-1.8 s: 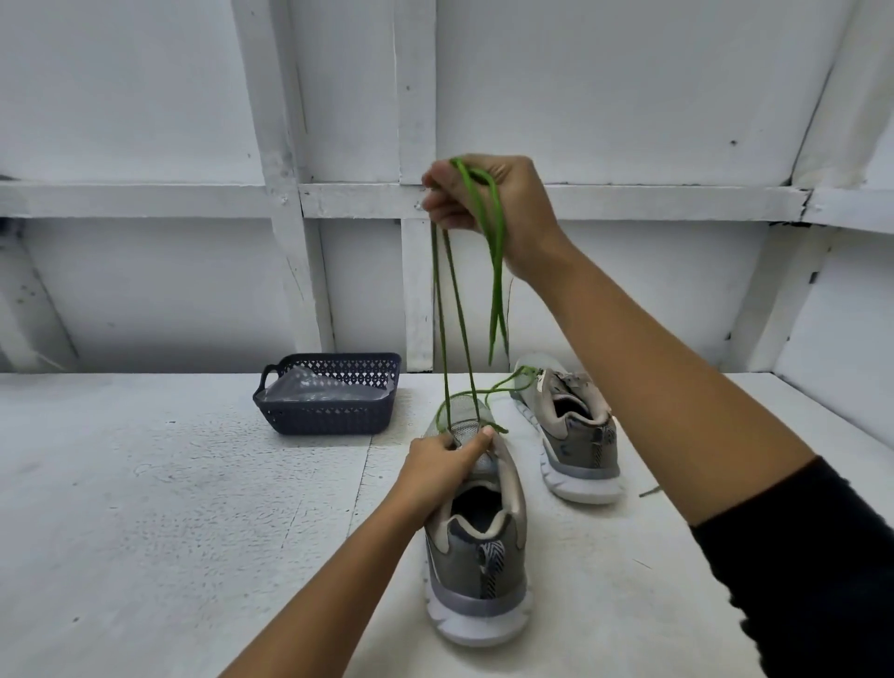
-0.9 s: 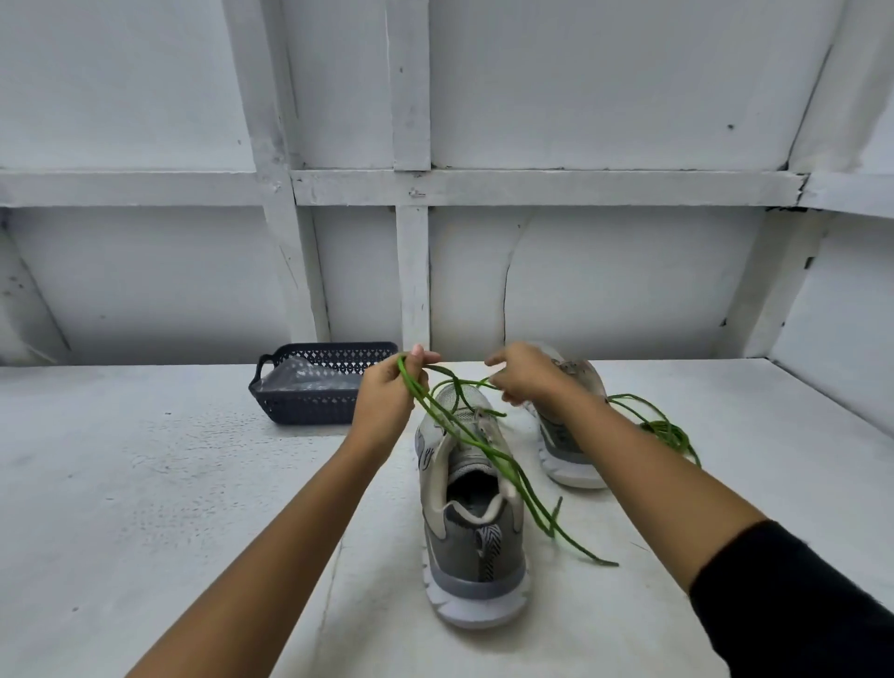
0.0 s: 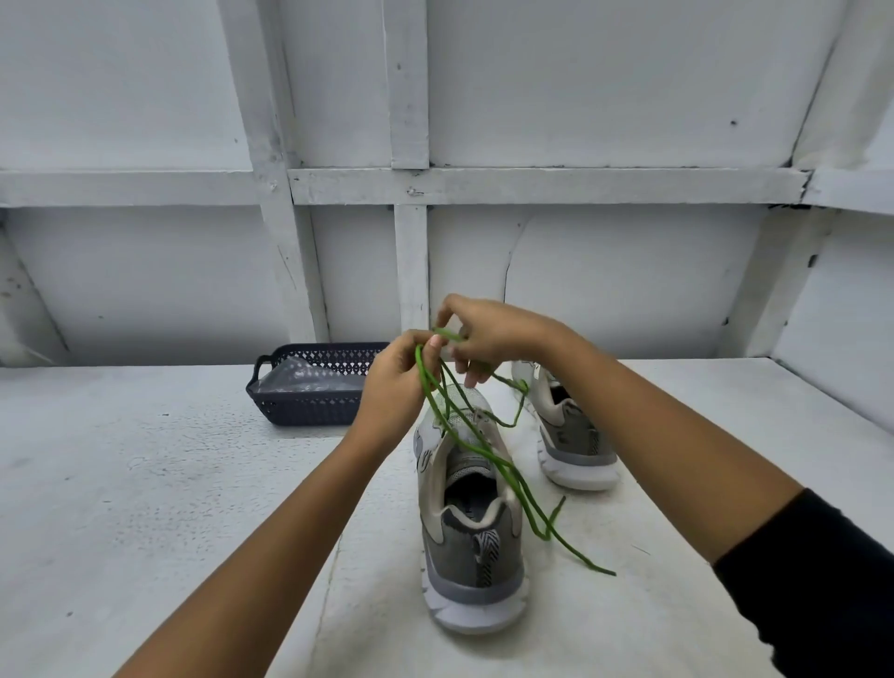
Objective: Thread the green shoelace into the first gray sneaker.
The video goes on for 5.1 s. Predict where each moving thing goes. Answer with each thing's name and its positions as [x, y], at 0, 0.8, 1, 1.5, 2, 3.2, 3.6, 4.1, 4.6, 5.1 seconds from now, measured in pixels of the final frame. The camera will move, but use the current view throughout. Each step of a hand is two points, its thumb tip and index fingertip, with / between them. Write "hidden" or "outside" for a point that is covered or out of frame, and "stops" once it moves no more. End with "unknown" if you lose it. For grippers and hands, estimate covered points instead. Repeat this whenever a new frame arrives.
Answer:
green shoelace: [472, 433] [481, 423] [491, 357] [485, 330] [486, 362] [496, 484] [487, 477] [486, 465] [505, 474] [500, 438]
left hand: [438, 335]/[450, 345] [498, 419]/[437, 416] [495, 420]/[440, 416] [488, 408]/[438, 401] [432, 366]/[459, 374] [453, 422]/[466, 418] [451, 421]/[464, 420] [432, 377]/[442, 387] [486, 413]/[472, 403] [499, 415]/[474, 435]
right hand: [442, 346]/[436, 328] [446, 342]/[447, 345] [446, 270]/[436, 285] [431, 241]/[425, 260] [436, 337]/[411, 312] [473, 381]/[470, 372] [441, 357]/[440, 366] [457, 410]/[437, 395] [451, 397]/[450, 419] [433, 323]/[425, 334]

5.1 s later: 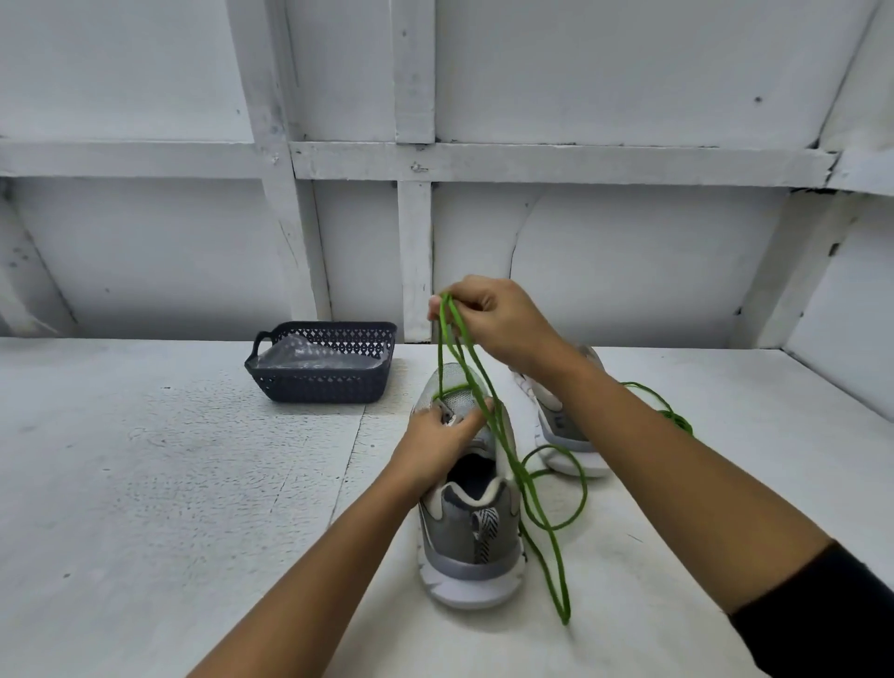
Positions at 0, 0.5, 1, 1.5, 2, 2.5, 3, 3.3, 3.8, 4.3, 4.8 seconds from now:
green shoelace: [496, 419] [505, 413] [407, 363] [392, 397] [399, 385] [356, 391] [424, 390] [437, 378] [443, 404] [445, 399] [466, 395]
left hand: [497, 396]/[472, 417] [435, 319]/[487, 358] [380, 439]/[362, 443] [331, 489]/[324, 462] [419, 311]/[420, 331] [390, 243]/[416, 241] [446, 299]/[479, 339] [436, 278]/[448, 279] [457, 275]/[475, 308] [474, 285]/[482, 297] [470, 391]/[474, 395]
right hand: [431, 300]/[423, 312] [451, 288]/[441, 293] [469, 286]/[456, 293] [471, 287]/[456, 299] [441, 317]/[433, 314] [406, 348]/[398, 336] [501, 236]/[484, 249] [486, 329]/[464, 322] [458, 334]/[447, 357] [469, 341]/[454, 350] [492, 380]/[486, 377]

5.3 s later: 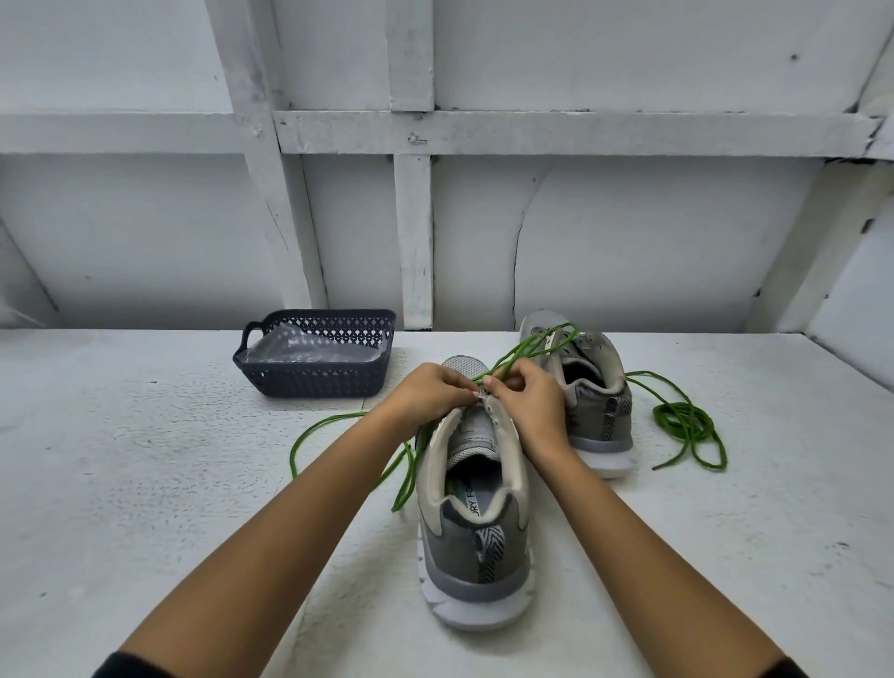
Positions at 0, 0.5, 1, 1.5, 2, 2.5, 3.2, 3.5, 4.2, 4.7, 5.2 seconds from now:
green shoelace: [475, 380] [478, 378] [425, 399] [426, 426] [413, 419] [415, 456] [401, 468] [395, 478] [396, 490] [402, 486] [395, 450]
left hand: [476, 395]/[480, 393] [468, 395]/[474, 404] [318, 306]/[321, 315] [471, 393]/[466, 397] [419, 334]/[416, 340] [468, 373]/[461, 381] [458, 393]/[455, 401] [449, 428]/[458, 441] [437, 446]/[439, 432] [412, 452]/[432, 425] [419, 239]/[439, 222]
right hand: [484, 380]/[491, 383] [480, 371]/[471, 398] [493, 393]/[490, 425] [490, 396]/[491, 430] [495, 396]/[495, 434] [493, 395]/[492, 430] [500, 393]/[496, 434] [496, 393]/[489, 433] [502, 394]/[501, 441] [489, 391]/[486, 406] [376, 381]/[381, 396]

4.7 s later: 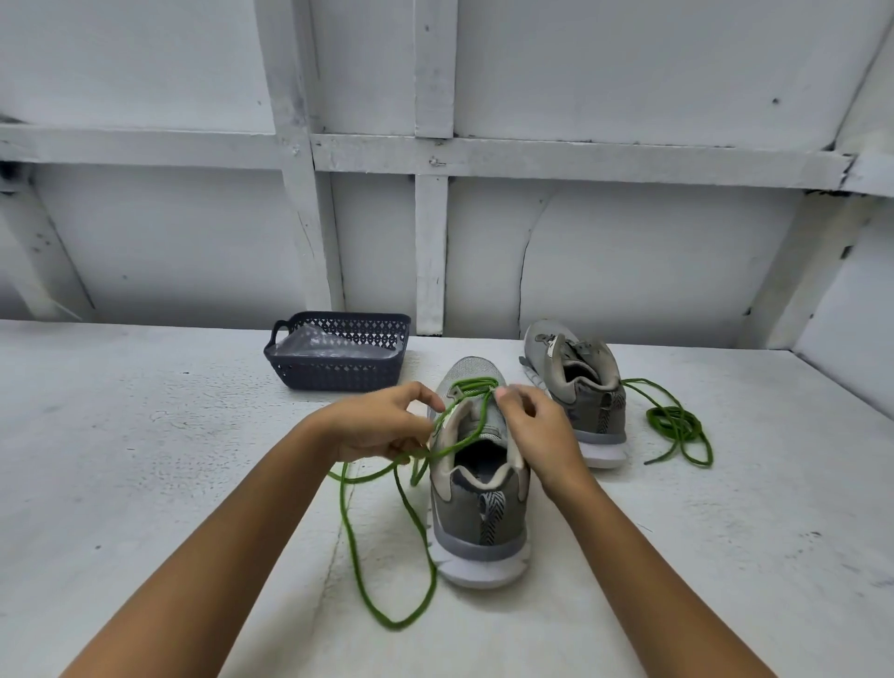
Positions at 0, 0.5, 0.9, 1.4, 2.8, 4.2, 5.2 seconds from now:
green shoelace: [416, 466] [415, 425] [417, 412] [423, 404] [418, 408] [423, 409] [456, 390]
left hand: [426, 435]/[444, 413] [442, 246]/[461, 231] [454, 329]/[459, 340] [378, 237]/[403, 241] [438, 388]/[443, 392] [447, 384]/[452, 388] [455, 390]/[439, 374]
right hand: [496, 384]/[493, 398] [401, 365]/[403, 381] [477, 213]/[454, 240] [414, 328]/[408, 346] [468, 401]/[457, 399] [471, 400]/[456, 395] [522, 323]/[529, 331]

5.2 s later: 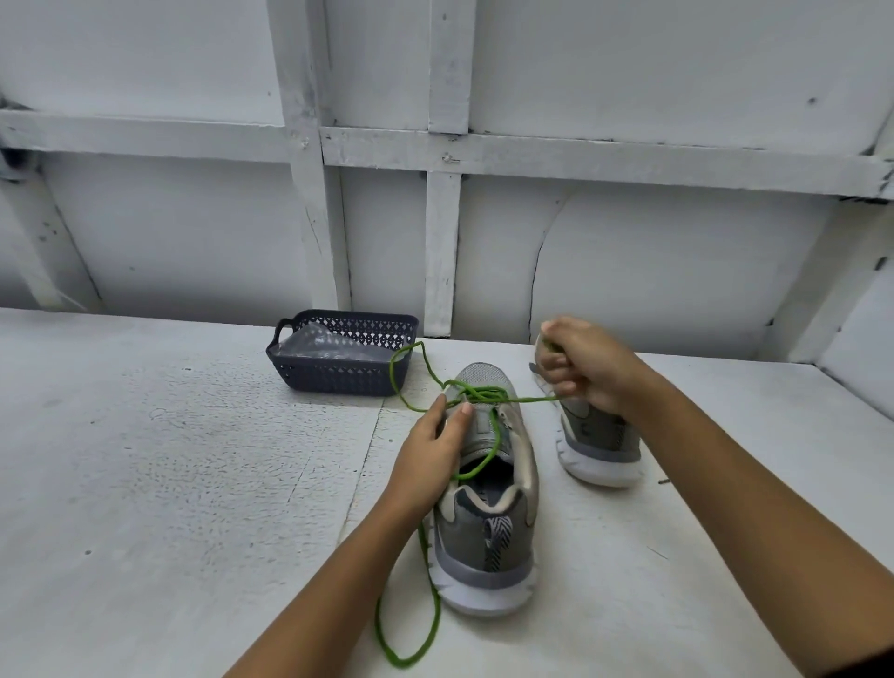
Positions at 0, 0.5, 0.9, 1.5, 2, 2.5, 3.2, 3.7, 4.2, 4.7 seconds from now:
green shoelace: [468, 401] [474, 402] [492, 404] [489, 405] [523, 436] [530, 368] [485, 401] [488, 400] [483, 414] [486, 405]
left hand: [467, 402]/[450, 383] [479, 398]/[470, 392] [473, 407]/[488, 403] [467, 404]/[484, 414] [468, 399]/[482, 423] [557, 376]/[559, 375] [448, 231]/[464, 232] [492, 335]/[476, 367] [508, 411]/[495, 425] [490, 416]/[498, 412]
right hand: [540, 333]/[548, 342] [484, 385]/[483, 392] [517, 354]/[524, 366] [522, 381]/[538, 397] [586, 383]/[599, 402] [550, 236]/[554, 245] [507, 372]/[482, 382] [534, 349]/[519, 348] [522, 393]/[516, 371] [512, 396]/[511, 383]

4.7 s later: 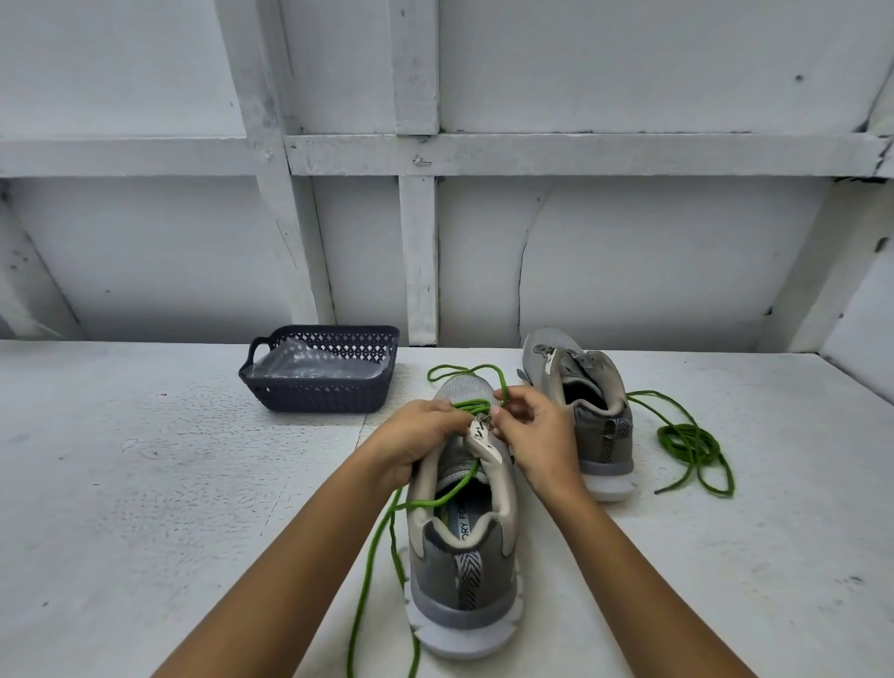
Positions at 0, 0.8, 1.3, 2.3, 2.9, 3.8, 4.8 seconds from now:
green shoelace: [464, 419] [473, 412] [482, 412] [416, 465] [410, 456] [408, 485] [403, 524]
left hand: [468, 431]/[477, 426] [487, 431]/[486, 427] [468, 427]/[485, 415] [406, 397]/[405, 393] [386, 335]/[384, 347] [466, 406]/[454, 418] [433, 496]/[414, 490]
right hand: [492, 407]/[490, 394] [459, 422]/[464, 429] [506, 415]/[488, 436] [495, 419]/[502, 459] [496, 421]/[500, 458] [496, 424]/[502, 454] [477, 436]/[474, 432]

